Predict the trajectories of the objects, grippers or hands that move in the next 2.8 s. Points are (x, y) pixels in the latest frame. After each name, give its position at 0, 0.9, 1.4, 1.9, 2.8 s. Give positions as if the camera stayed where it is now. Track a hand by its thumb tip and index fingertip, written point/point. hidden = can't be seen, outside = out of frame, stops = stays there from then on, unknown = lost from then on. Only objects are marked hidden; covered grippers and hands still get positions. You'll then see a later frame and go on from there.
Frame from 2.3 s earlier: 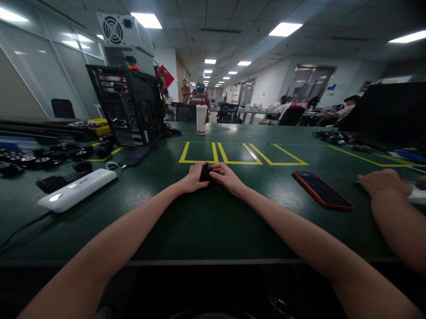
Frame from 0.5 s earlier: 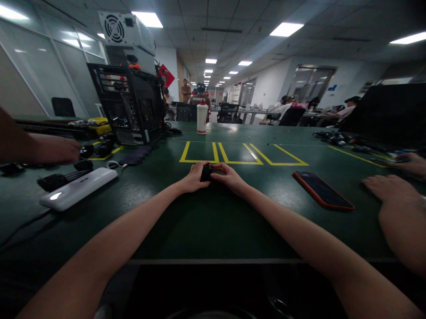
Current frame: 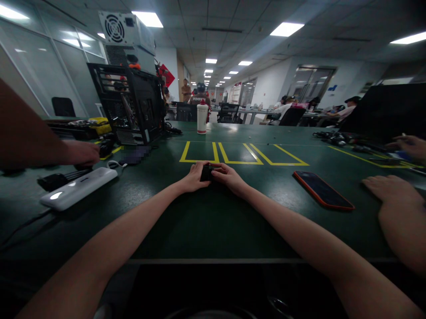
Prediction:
right hand: (213, 173)/(212, 167) (212, 179)/(212, 167) (213, 178)/(211, 167) (214, 180)/(212, 167) (218, 182)/(216, 173)

